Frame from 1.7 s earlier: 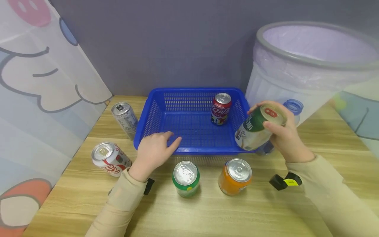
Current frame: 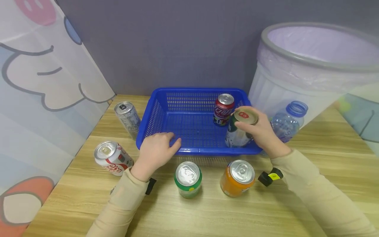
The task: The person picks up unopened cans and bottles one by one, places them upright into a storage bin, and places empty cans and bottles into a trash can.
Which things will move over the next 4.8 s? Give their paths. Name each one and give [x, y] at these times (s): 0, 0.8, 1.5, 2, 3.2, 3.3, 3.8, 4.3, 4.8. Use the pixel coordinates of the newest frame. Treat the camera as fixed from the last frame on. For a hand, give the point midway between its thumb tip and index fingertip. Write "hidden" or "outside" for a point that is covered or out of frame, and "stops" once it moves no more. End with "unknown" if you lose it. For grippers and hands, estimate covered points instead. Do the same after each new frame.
green and white can with gold lid: [240, 128] [232, 128] [230, 130] [229, 129] [225, 131] stops
right hand: [238, 117] [227, 119] [223, 121] [222, 121] [220, 127] [221, 126] [220, 123] stops

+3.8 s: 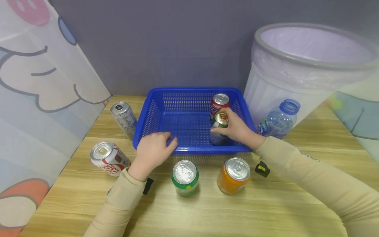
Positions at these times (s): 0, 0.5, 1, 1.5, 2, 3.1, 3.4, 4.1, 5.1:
right hand: [216, 122] [216, 121] [216, 121] [220, 118] [222, 120] [246, 138] [246, 141] [256, 143] [257, 166]

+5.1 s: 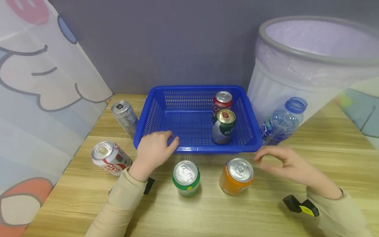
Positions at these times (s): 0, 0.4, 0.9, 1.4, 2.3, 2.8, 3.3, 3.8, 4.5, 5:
right hand: [260, 167] [257, 171] [256, 174] [253, 174] [251, 174] [248, 174] [245, 175] [242, 178] [238, 178] [237, 179]

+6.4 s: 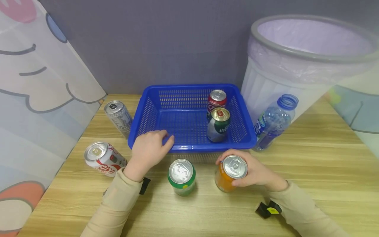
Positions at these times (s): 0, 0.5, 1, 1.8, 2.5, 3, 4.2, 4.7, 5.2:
orange soda can: [231, 173] [231, 173] [231, 173] [231, 173] [231, 173] [233, 168] [217, 144] [215, 127] [205, 116]
right hand: [226, 176] [225, 178] [226, 178] [228, 175] [229, 173] [228, 171] [208, 142] [205, 117] [196, 103]

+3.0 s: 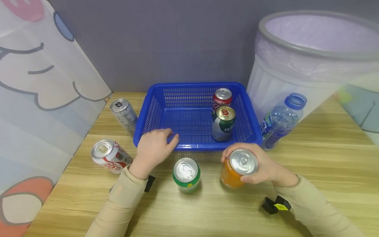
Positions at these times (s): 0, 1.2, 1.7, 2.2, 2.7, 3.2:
orange soda can: [238, 169] [222, 145] [220, 126] [210, 116] [205, 107] [199, 102]
right hand: [233, 171] [214, 141] [210, 116] [201, 102] [194, 92] [188, 88]

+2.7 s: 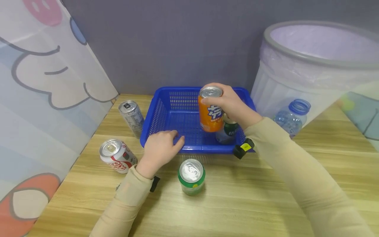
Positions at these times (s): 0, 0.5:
orange soda can: [211, 109] [205, 105]
right hand: [201, 95] [195, 91]

